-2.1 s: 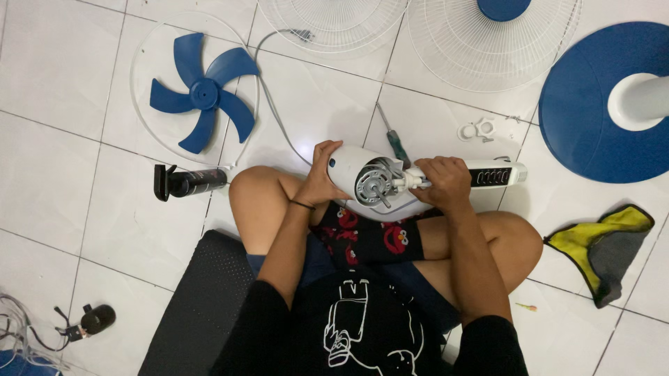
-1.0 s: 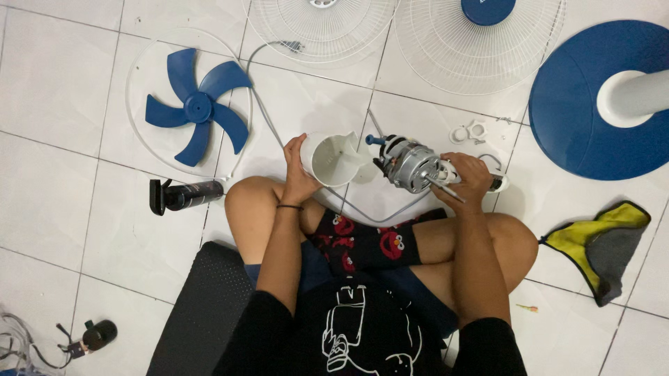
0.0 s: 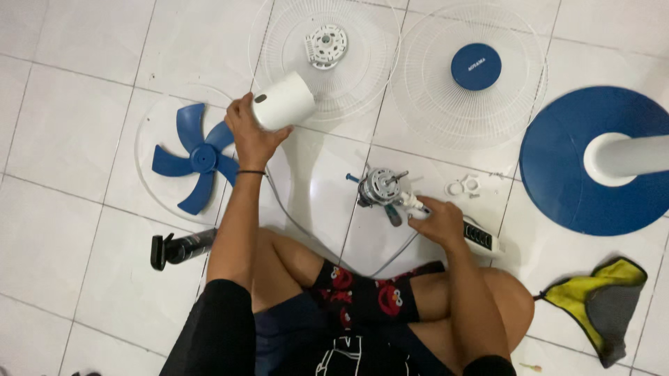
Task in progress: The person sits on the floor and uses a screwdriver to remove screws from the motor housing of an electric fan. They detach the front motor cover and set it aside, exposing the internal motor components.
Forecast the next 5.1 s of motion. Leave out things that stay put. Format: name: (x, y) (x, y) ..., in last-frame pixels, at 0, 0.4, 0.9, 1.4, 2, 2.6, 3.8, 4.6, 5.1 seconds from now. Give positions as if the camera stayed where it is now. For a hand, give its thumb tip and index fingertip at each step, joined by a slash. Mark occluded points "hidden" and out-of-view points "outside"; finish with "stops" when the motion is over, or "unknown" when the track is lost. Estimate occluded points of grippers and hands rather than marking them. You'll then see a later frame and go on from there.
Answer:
white plastic motor cover: (283, 101) (294, 90) (304, 89) stops
fan motor with white control column: (414, 205) (411, 201) (411, 203) (402, 222) (395, 226) (395, 225) (396, 225) (386, 230) (384, 228)
left hand: (289, 131)/(252, 96) (292, 95)/(302, 73) (332, 157)/(313, 118) (351, 229)/(321, 185) (356, 244)/(338, 208) (347, 253)/(345, 212) (334, 244)/(341, 208) (302, 250)/(331, 205) (313, 212)/(341, 213)
right hand: (412, 219)/(417, 197) (410, 219)/(417, 197) (411, 222)/(415, 197) (400, 240)/(398, 213) (391, 240)/(397, 211) (392, 237)/(393, 208) (405, 237)/(405, 214) (393, 235)/(400, 214) (393, 240)/(391, 217)

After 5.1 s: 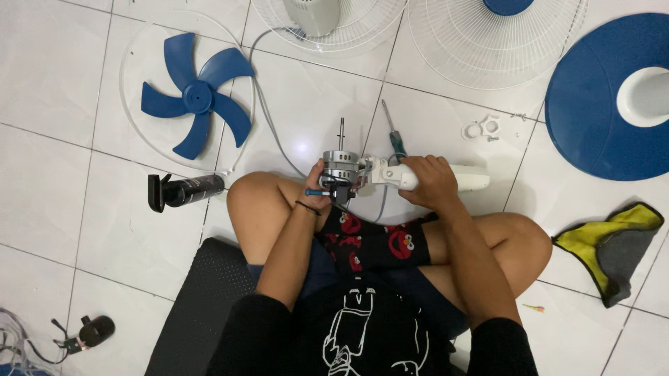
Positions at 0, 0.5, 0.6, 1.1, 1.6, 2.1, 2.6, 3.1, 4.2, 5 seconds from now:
green-handled screwdriver: (394, 136) (383, 130) (379, 134) (461, 149) (449, 160) (437, 160) (434, 159) (437, 159) (421, 159) (436, 153)
left hand: (318, 158)/(347, 159) (315, 159)/(340, 157) (316, 158)/(340, 158) (337, 176)/(346, 143) (340, 169)/(346, 138) (346, 181)/(350, 141) (343, 168)/(346, 129) (343, 157)/(340, 137) (333, 151)/(328, 144) (342, 191)/(334, 141)
right hand: (403, 186)/(404, 161) (382, 150)/(398, 143) (376, 153)/(390, 142) (454, 164)/(463, 148) (446, 172)/(456, 156) (436, 173)/(446, 158) (435, 173)/(445, 159) (435, 173)/(445, 159) (418, 181)/(434, 159) (431, 169)/(448, 160)

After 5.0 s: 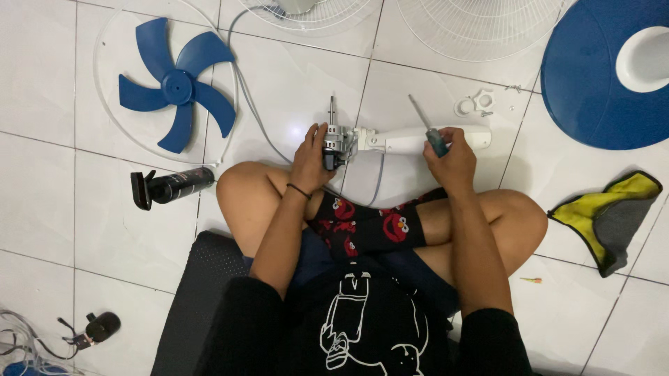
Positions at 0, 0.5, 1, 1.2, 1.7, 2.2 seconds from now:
fan motor with white control column: (391, 141) (392, 139) (383, 137) (377, 134) (376, 133) (370, 131)
green-handled screwdriver: (430, 129) (440, 125) (456, 125) (474, 122) (511, 118) (504, 126)
left hand: (335, 174)/(323, 123) (335, 167)/(325, 117) (326, 163)/(315, 113) (318, 158)/(305, 109) (335, 160)/(309, 124) (347, 120)/(348, 126)
right hand: (425, 146)/(442, 136) (435, 141)/(446, 135) (448, 138)/(461, 128) (462, 136)/(475, 127) (491, 138)/(508, 125) (480, 136)/(489, 130)

